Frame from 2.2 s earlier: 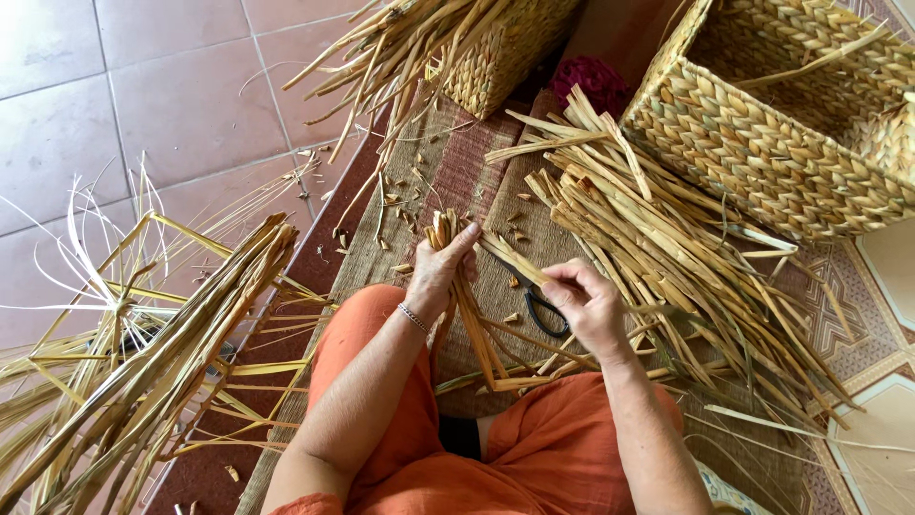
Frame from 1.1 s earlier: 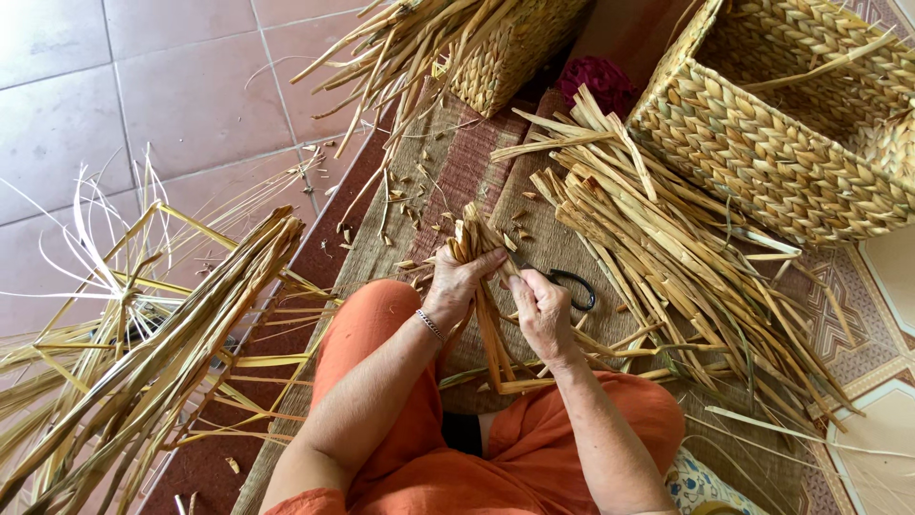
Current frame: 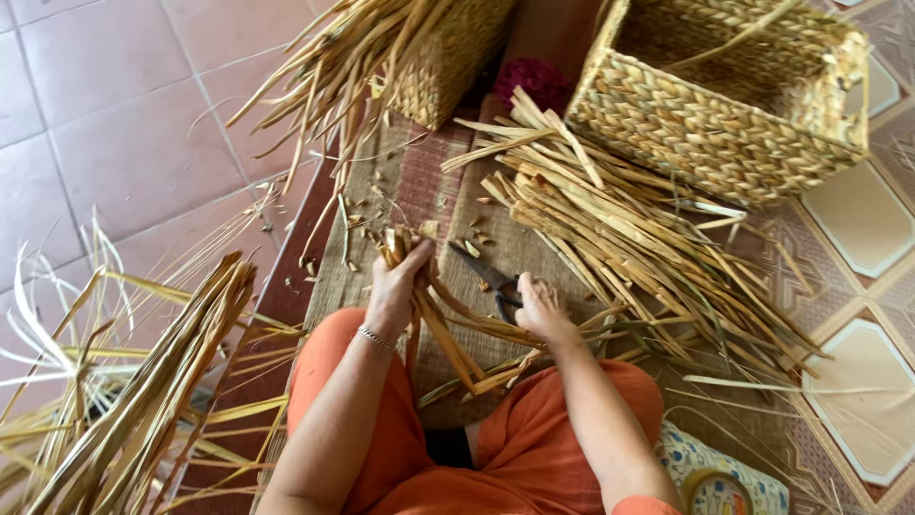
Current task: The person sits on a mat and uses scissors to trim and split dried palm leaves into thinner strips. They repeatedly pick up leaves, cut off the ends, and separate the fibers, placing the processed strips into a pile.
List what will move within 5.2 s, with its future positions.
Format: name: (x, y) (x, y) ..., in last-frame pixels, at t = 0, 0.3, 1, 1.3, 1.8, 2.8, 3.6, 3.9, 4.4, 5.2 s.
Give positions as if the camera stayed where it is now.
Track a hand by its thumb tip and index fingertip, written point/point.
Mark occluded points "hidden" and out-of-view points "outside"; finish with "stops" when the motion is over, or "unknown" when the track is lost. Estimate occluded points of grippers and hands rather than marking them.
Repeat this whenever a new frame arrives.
black scissors: (497, 283) (505, 286) (430, 299) (420, 302) (446, 295) (478, 270) (486, 277) stops
dried leaf strip: hidden hidden hidden hidden hidden hidden (581, 239) (537, 240) (466, 274) (469, 310)
left hand: (425, 245)/(428, 249) (428, 247)/(430, 250) (433, 247)/(432, 247) (440, 252)/(441, 258) (442, 252)/(443, 260) (432, 251)/(442, 255) (414, 239)/(426, 248) (431, 245)/(433, 233) (427, 246)/(429, 237) (432, 253)/(437, 251)
right hand: (530, 306)/(524, 284) (486, 305)/(500, 282) (471, 322)/(474, 280) (462, 319)/(465, 280) (462, 309)/(470, 284) (473, 289)/(486, 277) (562, 236)/(568, 230) (521, 237)/(535, 235) (470, 276)/(463, 270) (451, 285)/(455, 287)

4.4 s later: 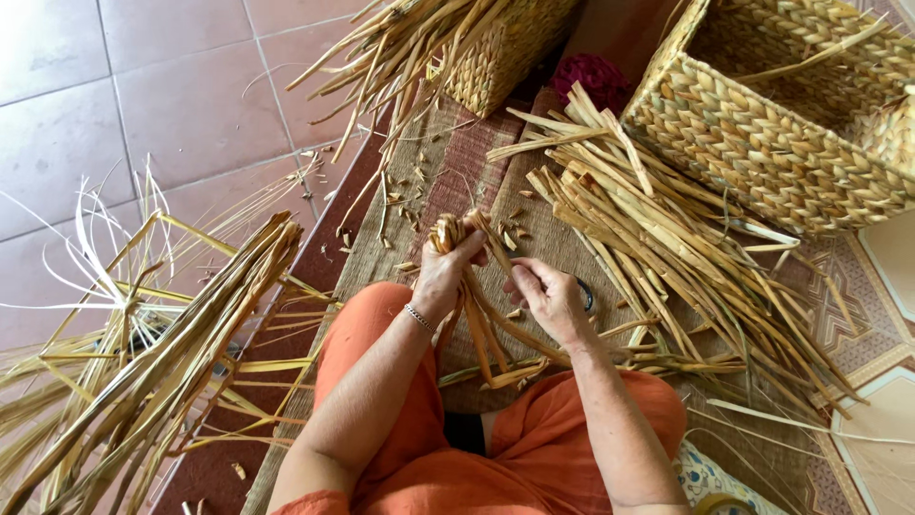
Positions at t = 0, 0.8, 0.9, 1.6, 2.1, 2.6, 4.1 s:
bundle of dried leaf strips: (473, 306) (472, 311) (473, 311) (463, 296) (448, 279) (465, 297) (507, 313)
dried leaf strip: (513, 272) (511, 308) (509, 310) (509, 282) (537, 278) (548, 274) (571, 297)
left hand: (479, 238)/(482, 230) (483, 246)/(486, 244) (477, 240)/(479, 238) (454, 221)/(455, 223) (429, 207)/(429, 209) (463, 232)/(462, 215) (527, 295)/(532, 281)
right hand: (517, 274)/(509, 267) (497, 280)/(499, 282) (495, 286)/(493, 289) (521, 296)/(521, 300) (587, 313)/(590, 300) (573, 305)/(561, 305) (585, 296)/(589, 296)

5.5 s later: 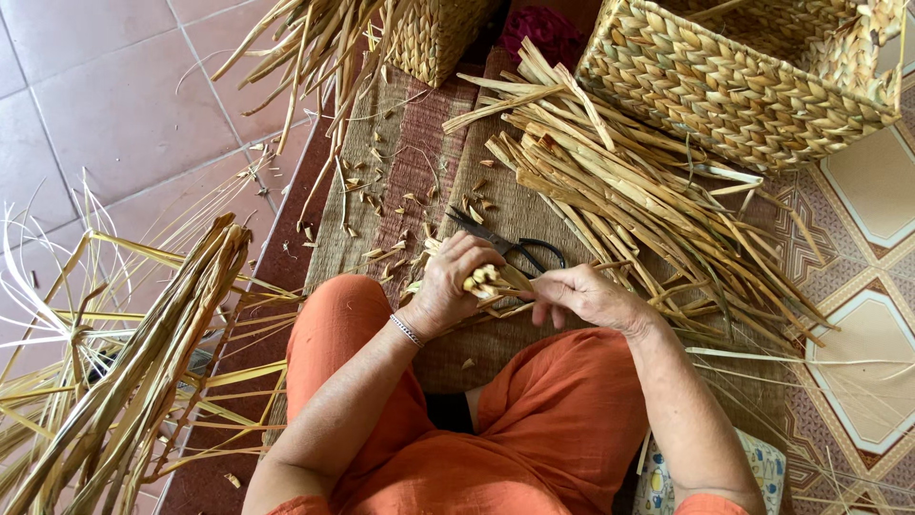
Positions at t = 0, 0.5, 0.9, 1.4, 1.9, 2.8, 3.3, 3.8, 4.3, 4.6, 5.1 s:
black scissors: (505, 248) (505, 248) (505, 248) (505, 248) (505, 248) (505, 248) (499, 258) (499, 257) (485, 264) (483, 264) (493, 272)
bundle of dried leaf strips: (490, 286) (484, 291) (492, 292) (492, 286) (451, 285) (433, 283) (446, 279) (440, 281) (444, 286) stops
dried leaf strip: (529, 289) (527, 264) (519, 270) (516, 288) (533, 249) (490, 304) hidden hidden hidden hidden hidden
left hand: (500, 287)/(499, 259) (504, 275)/(502, 261) (513, 294)/(520, 251) (516, 287)/(509, 253) (454, 223)/(470, 214) (422, 209)/(425, 216) (451, 222)/(455, 224) (445, 219)/(446, 213) (451, 222)/(453, 219) (457, 229)/(458, 228) (456, 228)/(459, 229)
right hand: (538, 289)/(528, 304) (543, 260)/(540, 257) (528, 259)/(529, 259) (524, 263)/(522, 271) (553, 258)/(543, 250) (529, 254)/(525, 260) (529, 284)/(521, 261) (502, 276)/(519, 250) (488, 289)/(497, 253) (483, 295)/(494, 255) (485, 292)/(493, 266)

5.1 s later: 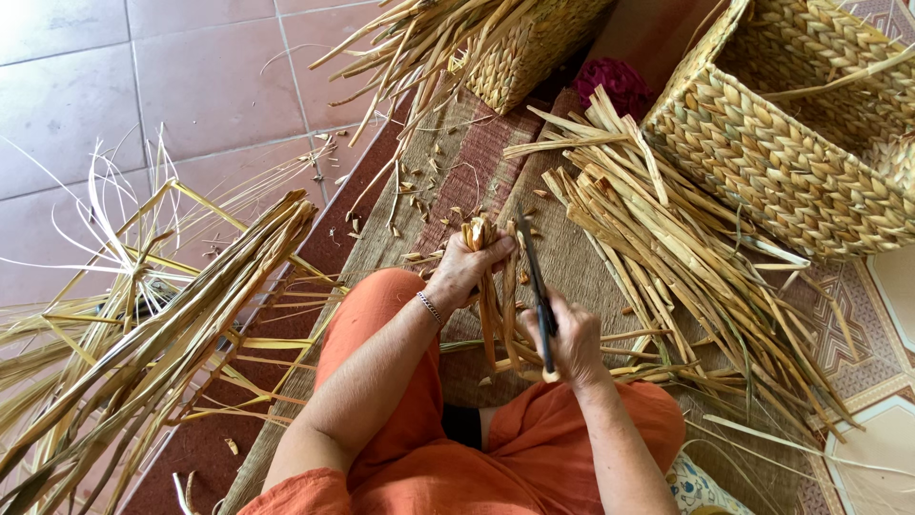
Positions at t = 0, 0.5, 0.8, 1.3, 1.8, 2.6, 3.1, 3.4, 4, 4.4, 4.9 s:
black scissors: (540, 290) (555, 268) (573, 258) stops
bundle of dried leaf strips: (489, 298) (489, 299) (495, 269) (603, 193) (611, 240) (236, 282) (188, 339) (191, 331) hidden hidden hidden
left hand: (510, 242)/(512, 243) (489, 235)/(499, 236) (505, 224)/(510, 224) (531, 280)/(545, 162) (526, 368)/(539, 339) (136, 404)/(109, 388) (287, 298)/(248, 251) (252, 301)/(236, 258) (470, 237)/(479, 211) (542, 241)/(545, 235) (540, 228)/(543, 213)
right hand: (527, 309)/(537, 285) (559, 293)/(568, 267) (518, 294)/(518, 232) (564, 206)/(554, 195) (723, 109)/(695, 125) (314, 178)/(337, 188) (288, 233)/(295, 241) (400, 234)/(387, 237) (661, 234)/(672, 215) (659, 251)/(679, 236) (674, 256)/(672, 256)

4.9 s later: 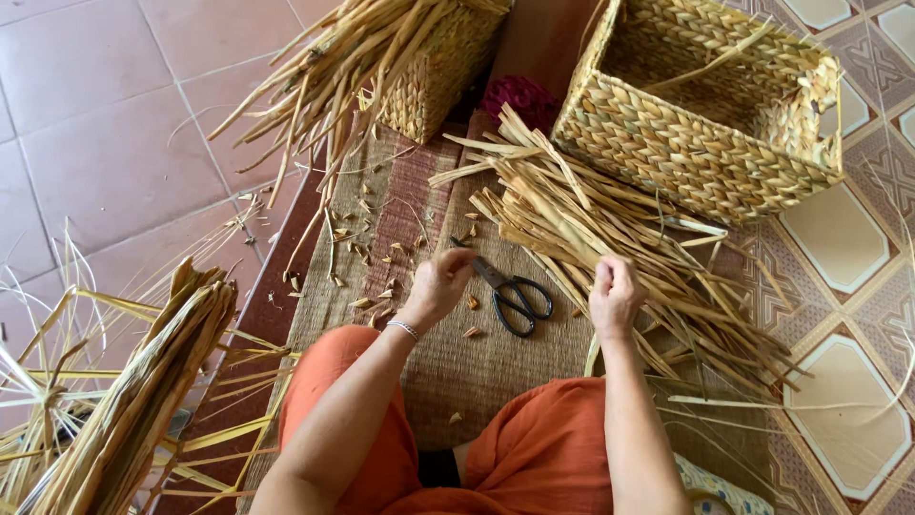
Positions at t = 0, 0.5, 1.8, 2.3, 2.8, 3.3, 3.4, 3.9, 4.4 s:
dried leaf strip: (593, 269) (524, 275) (532, 312) (522, 329) (515, 349) (512, 326) (513, 327) (509, 333) (521, 307)
left hand: (469, 263)/(470, 247) (441, 234)/(445, 224) (472, 332)/(472, 350) (452, 321)/(471, 301) (451, 348)/(475, 319) (475, 339)/(479, 348) (481, 334)/(484, 344) (507, 359)/(508, 308) (464, 304)/(472, 295)
right hand: (602, 262)/(601, 262) (539, 287)/(532, 271) (549, 305)/(544, 294) (551, 329)/(530, 351) (533, 361)/(513, 355) (537, 313)/(530, 311) (532, 315)/(525, 312) (524, 321)/(516, 307) (519, 318)/(519, 284)

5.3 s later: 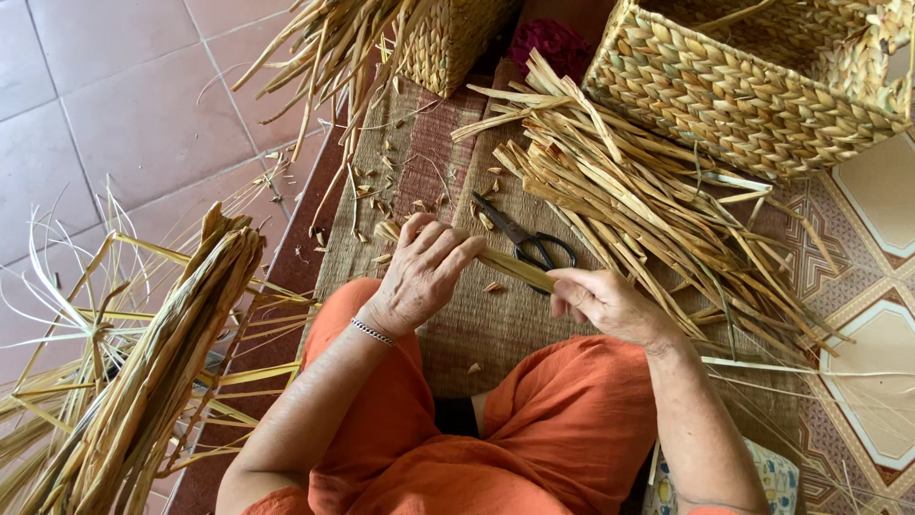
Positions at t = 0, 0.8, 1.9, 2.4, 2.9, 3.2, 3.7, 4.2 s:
dried leaf strip: (525, 272) (528, 265) (526, 277) (508, 274) (538, 254) stops
left hand: (463, 256)/(483, 237) (487, 281)/(486, 268) (518, 298)/(526, 259) (502, 276)/(504, 264) (433, 248)/(454, 198) (483, 252)/(486, 205) (484, 260)/(486, 257) (500, 259)/(501, 234)
right hand: (559, 292)/(540, 281) (557, 269)/(555, 254) (545, 265)/(543, 260) (526, 268)/(521, 265) (566, 278)/(559, 253) (565, 283)/(556, 252) (582, 259)/(575, 256) (567, 271)/(552, 265)

